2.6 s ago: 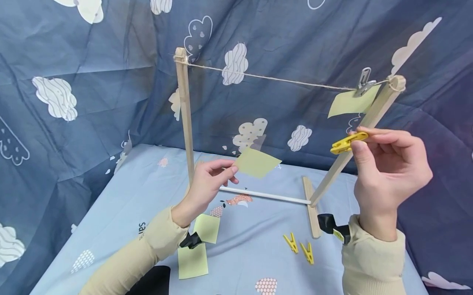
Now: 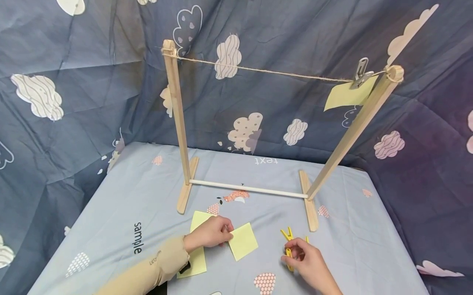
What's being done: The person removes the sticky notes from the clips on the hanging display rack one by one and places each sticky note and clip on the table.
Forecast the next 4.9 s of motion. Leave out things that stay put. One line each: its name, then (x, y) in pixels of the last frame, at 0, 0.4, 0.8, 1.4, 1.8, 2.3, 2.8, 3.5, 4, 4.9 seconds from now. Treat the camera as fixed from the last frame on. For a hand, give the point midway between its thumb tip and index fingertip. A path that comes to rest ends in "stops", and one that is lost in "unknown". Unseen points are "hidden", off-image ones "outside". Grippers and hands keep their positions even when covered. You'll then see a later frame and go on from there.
left hand: (239, 237) (237, 234) (238, 234) (239, 234) (239, 233) (240, 225) (247, 192) (275, 135) (299, 119) (328, 103)
right hand: (291, 253) (288, 257) (288, 258) (288, 258) (290, 257) (301, 242) (338, 200) (391, 91) (374, 64) (374, 64)

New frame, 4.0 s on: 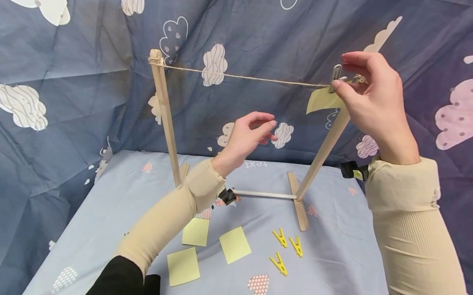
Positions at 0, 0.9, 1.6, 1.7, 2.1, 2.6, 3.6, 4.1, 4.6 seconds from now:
yellow sticky note: (324, 99) (319, 100) (317, 104) (317, 103) (317, 105) (318, 106) (316, 112) stops
left hand: (283, 122) (309, 107) (310, 107) (310, 107) (309, 108) (308, 107) (305, 110) stops
right hand: (346, 70) (346, 70) (346, 73) (346, 73) (344, 73) (348, 69) (349, 61) unknown

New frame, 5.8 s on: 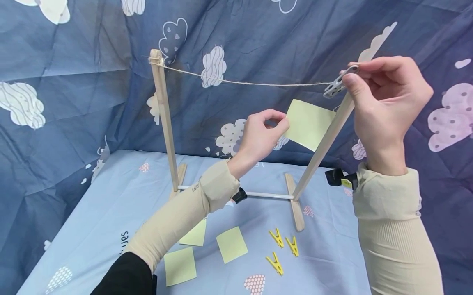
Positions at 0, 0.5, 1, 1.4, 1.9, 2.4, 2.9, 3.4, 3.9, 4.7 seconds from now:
yellow sticky note: (309, 125) (295, 134) (275, 147) (264, 161) (251, 197) (233, 227) (223, 254) (216, 277) (215, 283) (215, 282)
silver metal clip: (338, 83) (339, 99) (340, 117) (337, 133) (333, 157) (322, 182) (316, 201) (310, 226) (295, 260) (289, 271)
left hand: (295, 120) (283, 129) (264, 141) (254, 154) (244, 187) (234, 215) (227, 239) (222, 260) (223, 271) (223, 269)
right hand: (361, 71) (361, 91) (362, 110) (361, 126) (355, 150) (339, 177) (332, 196) (319, 220) (297, 256) (289, 273)

